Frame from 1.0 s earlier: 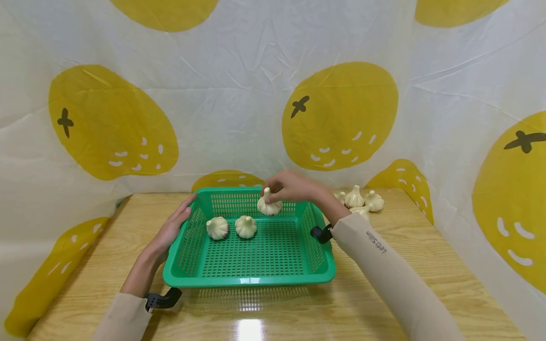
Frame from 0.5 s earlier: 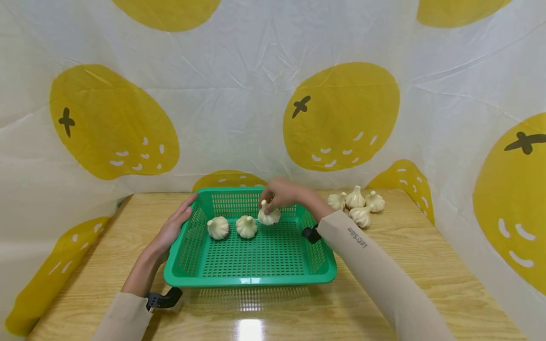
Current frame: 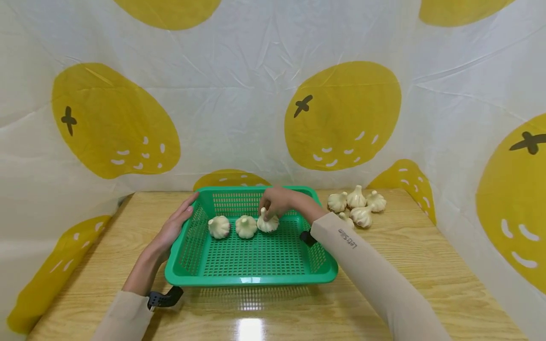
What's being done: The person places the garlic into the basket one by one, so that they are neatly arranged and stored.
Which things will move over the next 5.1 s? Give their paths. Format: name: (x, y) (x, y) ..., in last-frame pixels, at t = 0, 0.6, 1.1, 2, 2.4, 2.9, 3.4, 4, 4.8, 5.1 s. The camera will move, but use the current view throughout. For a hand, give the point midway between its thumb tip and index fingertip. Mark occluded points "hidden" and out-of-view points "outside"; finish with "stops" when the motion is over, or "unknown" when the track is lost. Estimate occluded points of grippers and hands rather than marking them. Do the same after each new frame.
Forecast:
right hand: (266, 220) (264, 218) (265, 216) (286, 191) (318, 180) (348, 190) (349, 212) (348, 215) (344, 218) (344, 220)

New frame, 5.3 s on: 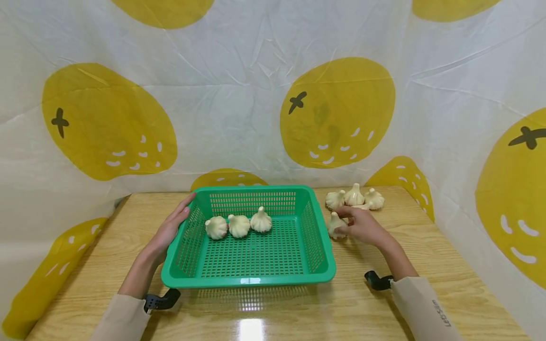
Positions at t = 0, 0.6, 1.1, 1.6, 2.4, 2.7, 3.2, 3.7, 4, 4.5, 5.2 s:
white garlic bulb: (337, 226) (338, 223) (341, 215) (342, 211) (327, 201) (316, 196) (299, 186) (287, 184) (283, 190) (282, 201) (282, 213)
right hand: (340, 222) (342, 219) (346, 214) (346, 208) (329, 200) (317, 196) (301, 184) (288, 181) (283, 186) (283, 198) (286, 209)

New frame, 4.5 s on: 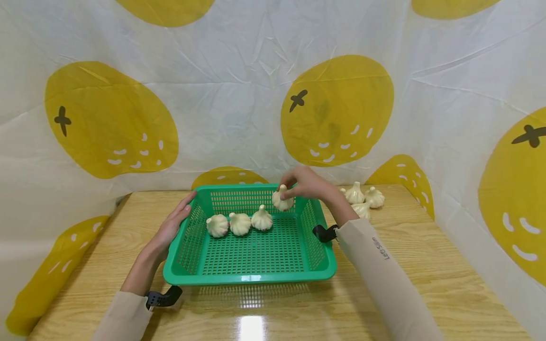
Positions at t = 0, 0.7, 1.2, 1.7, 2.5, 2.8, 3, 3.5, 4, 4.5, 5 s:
white garlic bulb: (282, 199) (283, 211) (283, 219) stops
right hand: (284, 196) (286, 207) (285, 213) (282, 210) (289, 196) (302, 185) (315, 181) (351, 177) (371, 187) (378, 194) (375, 198)

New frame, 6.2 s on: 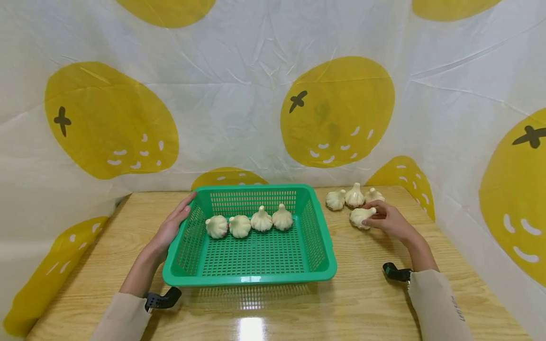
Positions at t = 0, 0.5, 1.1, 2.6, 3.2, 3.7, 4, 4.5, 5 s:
white garlic bulb: (362, 218) (361, 219) (362, 214) (360, 202) (359, 199) (356, 198) (354, 197) (352, 195) (347, 194)
right hand: (369, 215) (367, 214) (368, 210) (364, 200) (363, 197) (360, 195) (357, 195) (354, 194) (350, 194)

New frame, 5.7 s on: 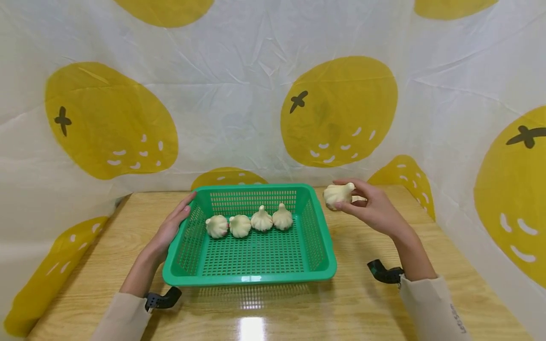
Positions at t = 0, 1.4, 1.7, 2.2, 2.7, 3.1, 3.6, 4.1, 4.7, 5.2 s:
white garlic bulb: (337, 196) (284, 185) (271, 191) (250, 200) (235, 213) (225, 222) (221, 232) (216, 243) stops
right hand: (342, 194) (284, 187) (270, 192) (250, 203) (235, 216) (224, 225) (220, 235) (215, 244) stops

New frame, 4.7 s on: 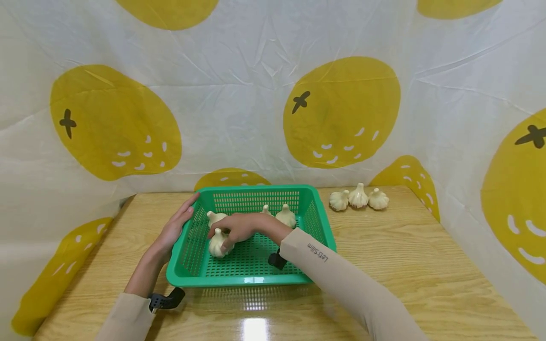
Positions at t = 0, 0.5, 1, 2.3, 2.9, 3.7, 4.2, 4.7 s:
right hand: (219, 244) (218, 242) (217, 239) (216, 238) (217, 235) (219, 229) (217, 224) (236, 208)

